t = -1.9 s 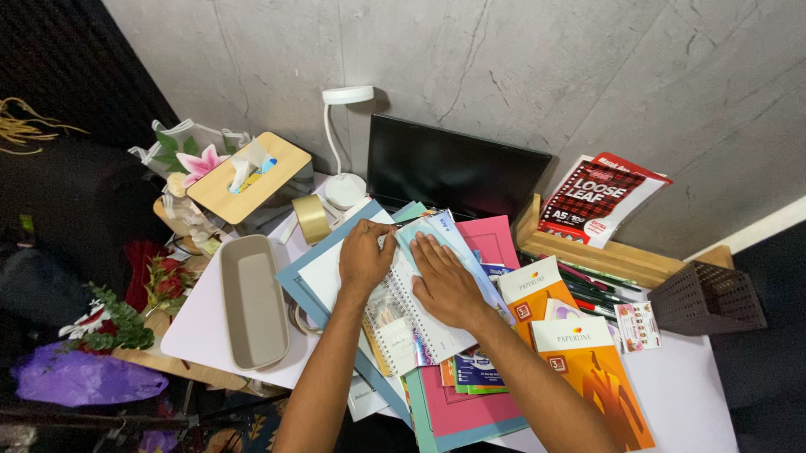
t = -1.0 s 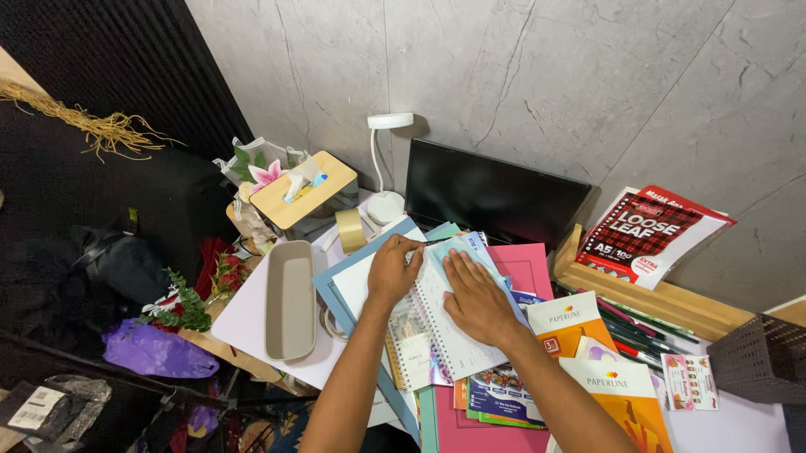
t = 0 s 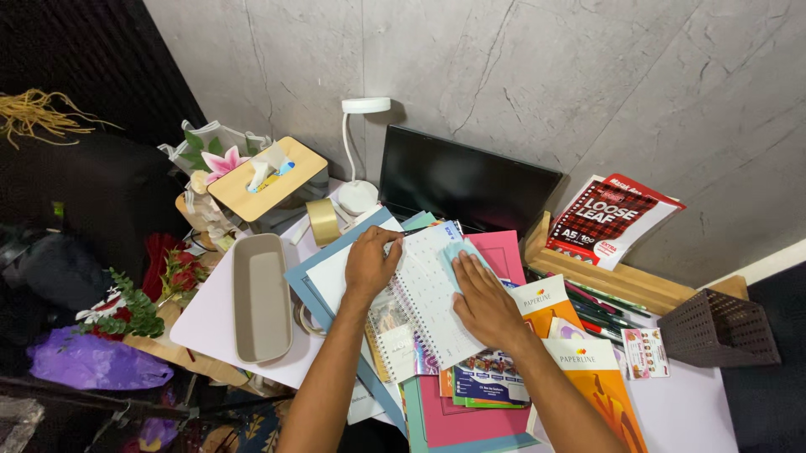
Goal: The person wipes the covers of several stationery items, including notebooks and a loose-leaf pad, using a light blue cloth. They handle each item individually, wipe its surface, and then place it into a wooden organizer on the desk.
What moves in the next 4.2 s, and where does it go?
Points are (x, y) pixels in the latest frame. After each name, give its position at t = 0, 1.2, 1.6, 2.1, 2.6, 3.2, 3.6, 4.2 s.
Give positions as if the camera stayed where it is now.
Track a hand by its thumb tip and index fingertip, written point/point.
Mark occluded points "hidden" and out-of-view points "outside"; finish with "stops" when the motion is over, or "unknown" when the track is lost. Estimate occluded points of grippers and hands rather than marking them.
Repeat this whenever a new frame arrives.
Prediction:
light blue cloth: (461, 258) (432, 244) (422, 302) (459, 272) (417, 253) (443, 306) (455, 260) (407, 277)
right hand: (456, 296)/(459, 259) (431, 278)/(430, 243) (425, 353)/(417, 309) (459, 315)/(457, 275) (417, 299)/(412, 260) (447, 358)/(440, 314) (451, 301)/(453, 263) (411, 321)/(404, 279)

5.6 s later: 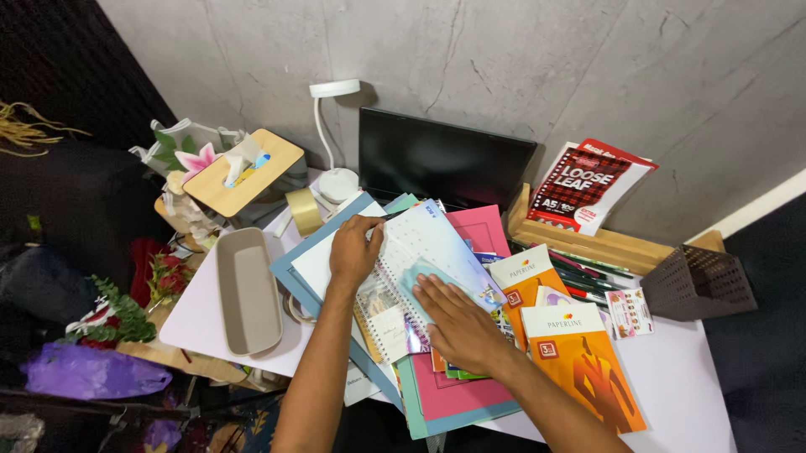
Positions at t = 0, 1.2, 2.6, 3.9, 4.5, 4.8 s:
light blue cloth: (421, 278) (417, 297) (386, 279) (406, 256) (445, 258) (412, 230)
right hand: (430, 327)/(418, 286) (435, 343)/(418, 302) (400, 323)/(385, 286) (409, 299)/(401, 263) (447, 296)/(442, 259) (412, 264)/(407, 231)

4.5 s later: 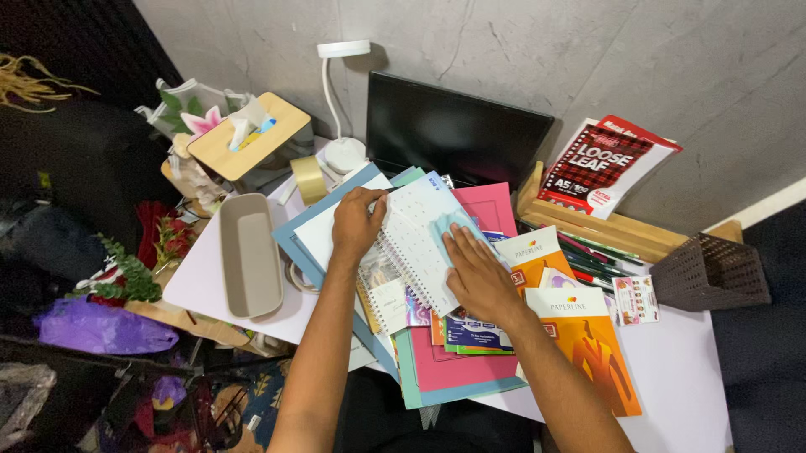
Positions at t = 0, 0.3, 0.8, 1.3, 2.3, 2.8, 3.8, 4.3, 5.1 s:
light blue cloth: (452, 232) (420, 200) (447, 257) (451, 214) (422, 220) (521, 280) (530, 289) stops
white and blue spiral desk calendar: (431, 242) (436, 240) (438, 240) (431, 240) (434, 245) (434, 232) (630, 159) (604, 169) (610, 167)
left hand: (384, 198)/(384, 193) (382, 197)/(382, 192) (387, 199)/(387, 193) (389, 197)/(387, 192) (383, 202)/(385, 194) (388, 178)/(383, 164) (616, 106)/(605, 93) (579, 132)/(579, 118) (496, 198)/(493, 182)
right hand: (451, 271)/(448, 233) (417, 237)/(414, 202) (447, 301)/(442, 260) (444, 252)/(445, 217) (427, 257)/(418, 225) (517, 322)/(513, 288) (665, 186)/(657, 183) (635, 195)/(634, 191) (538, 268)/(542, 257)

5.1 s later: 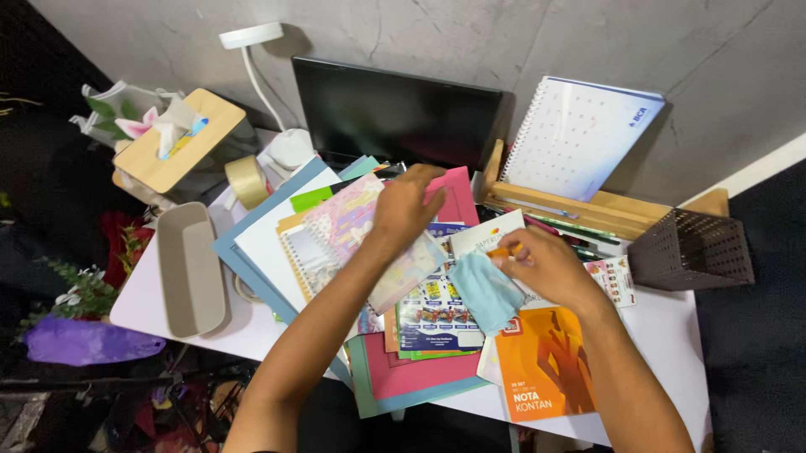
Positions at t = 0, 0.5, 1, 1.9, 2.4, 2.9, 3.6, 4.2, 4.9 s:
light blue cloth: (486, 291) (444, 256) (361, 242) (380, 296) (345, 192) (378, 267) (351, 202) (351, 284) (351, 274)
left hand: (445, 192)/(442, 173) (339, 204)/(328, 195) (332, 198)/(335, 193) (338, 203)/(341, 199) (334, 199)/(338, 191) stops
right hand: (498, 265)/(504, 251) (471, 269)/(463, 254) (375, 261)/(363, 234) (397, 316)/(386, 288) (360, 210)/(354, 189) (394, 286)/(384, 260) (364, 223)/(362, 197) (363, 313)/(353, 276) (364, 302)/(354, 266)

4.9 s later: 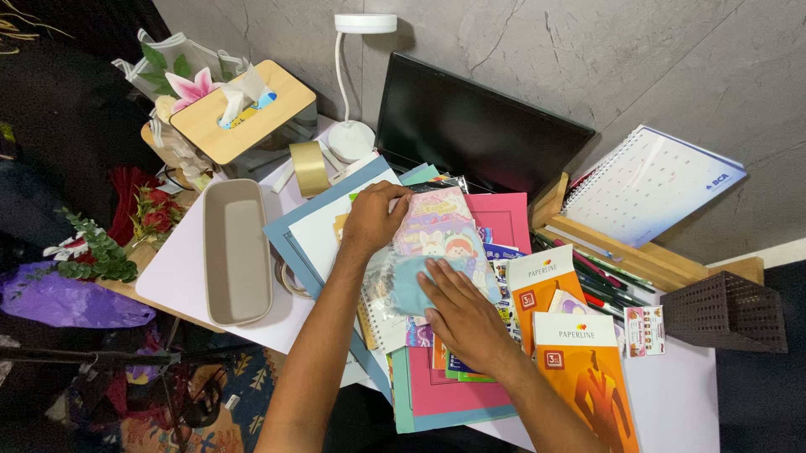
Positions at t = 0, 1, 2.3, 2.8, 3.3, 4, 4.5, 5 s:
light blue cloth: (422, 282) (436, 287) (451, 290) (434, 226) (450, 250) (454, 274) (431, 282) (452, 218)
pink cartoon spiral notebook with blue back: (437, 245) (444, 241) (445, 266) stops
left hand: (408, 199)/(409, 194) (411, 198)/(413, 182) (429, 213)/(429, 202) (407, 209)/(420, 200) stops
right hand: (428, 312)/(422, 274) (435, 336)/(441, 276) (452, 329)/(453, 284) (434, 264)/(425, 226) (456, 279)/(449, 242) (463, 307)/(452, 267) (441, 320)/(427, 278) (457, 245)/(459, 210)

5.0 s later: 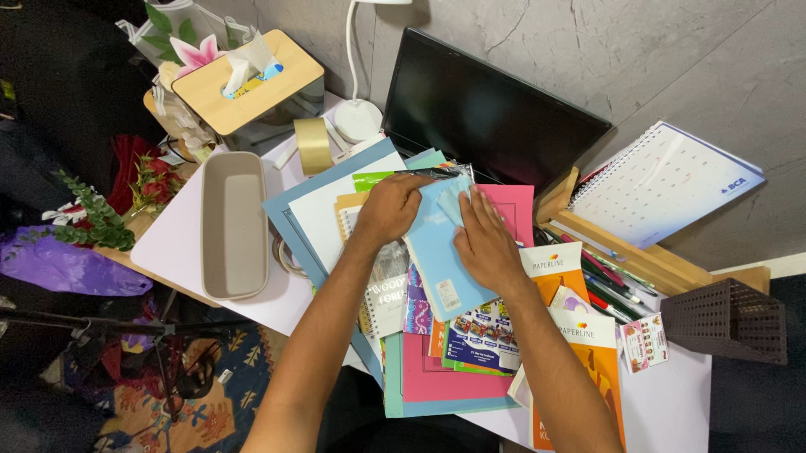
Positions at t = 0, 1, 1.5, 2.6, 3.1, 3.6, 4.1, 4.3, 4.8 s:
light blue cloth: (457, 201) (453, 195) (489, 321) (544, 319) stops
pink cartoon spiral notebook with blue back: (451, 245) (451, 246) (462, 246) (664, 186) (675, 198) (661, 213) (637, 195) (648, 198) (648, 198)
left hand: (416, 192)/(432, 181) (417, 192)/(432, 180) (421, 188)/(435, 175) (638, 177)/(639, 153) (625, 179)/(625, 160) (609, 192)/(613, 178) (584, 184)/(581, 169) (587, 186)/(582, 164) (474, 202)/(475, 193)
right hand: (461, 229)/(465, 193) (452, 225)/(456, 186) (511, 341)/(497, 320) (675, 257)/(690, 239) (676, 225)/(680, 227) (657, 234)/(670, 230) (630, 239)/(654, 230) (634, 239)/(675, 228) (538, 339)/(543, 306)

